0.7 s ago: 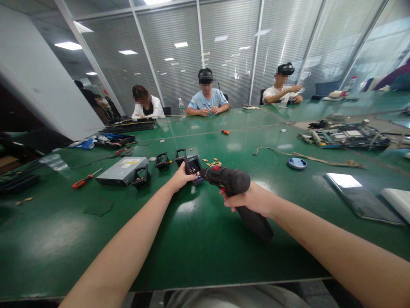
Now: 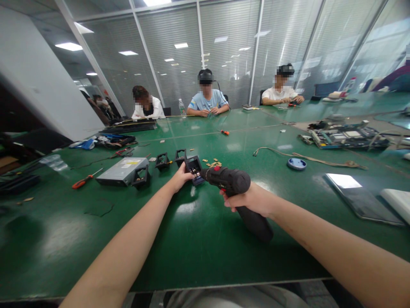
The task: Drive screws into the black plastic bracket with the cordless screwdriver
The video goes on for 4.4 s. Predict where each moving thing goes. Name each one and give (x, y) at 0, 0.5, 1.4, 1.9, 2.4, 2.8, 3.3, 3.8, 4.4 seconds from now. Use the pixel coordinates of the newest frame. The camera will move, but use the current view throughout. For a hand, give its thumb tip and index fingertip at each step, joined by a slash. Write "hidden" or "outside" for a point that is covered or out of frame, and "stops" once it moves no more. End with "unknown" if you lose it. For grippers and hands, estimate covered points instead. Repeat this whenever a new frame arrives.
left hand: (194, 177)/(194, 163) (197, 177)/(194, 162) (197, 176)/(195, 163) (192, 164)/(194, 161) (198, 177)/(195, 162) stops

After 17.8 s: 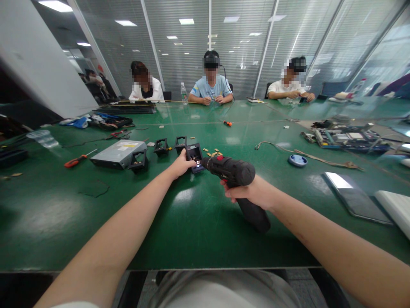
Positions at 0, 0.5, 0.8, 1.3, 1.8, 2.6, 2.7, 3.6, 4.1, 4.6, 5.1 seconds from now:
right hand: (227, 196)/(219, 178) (227, 196)/(224, 185) (227, 197)/(224, 186) (226, 197)/(224, 188) (226, 197)/(224, 187) (226, 197)/(224, 188) stops

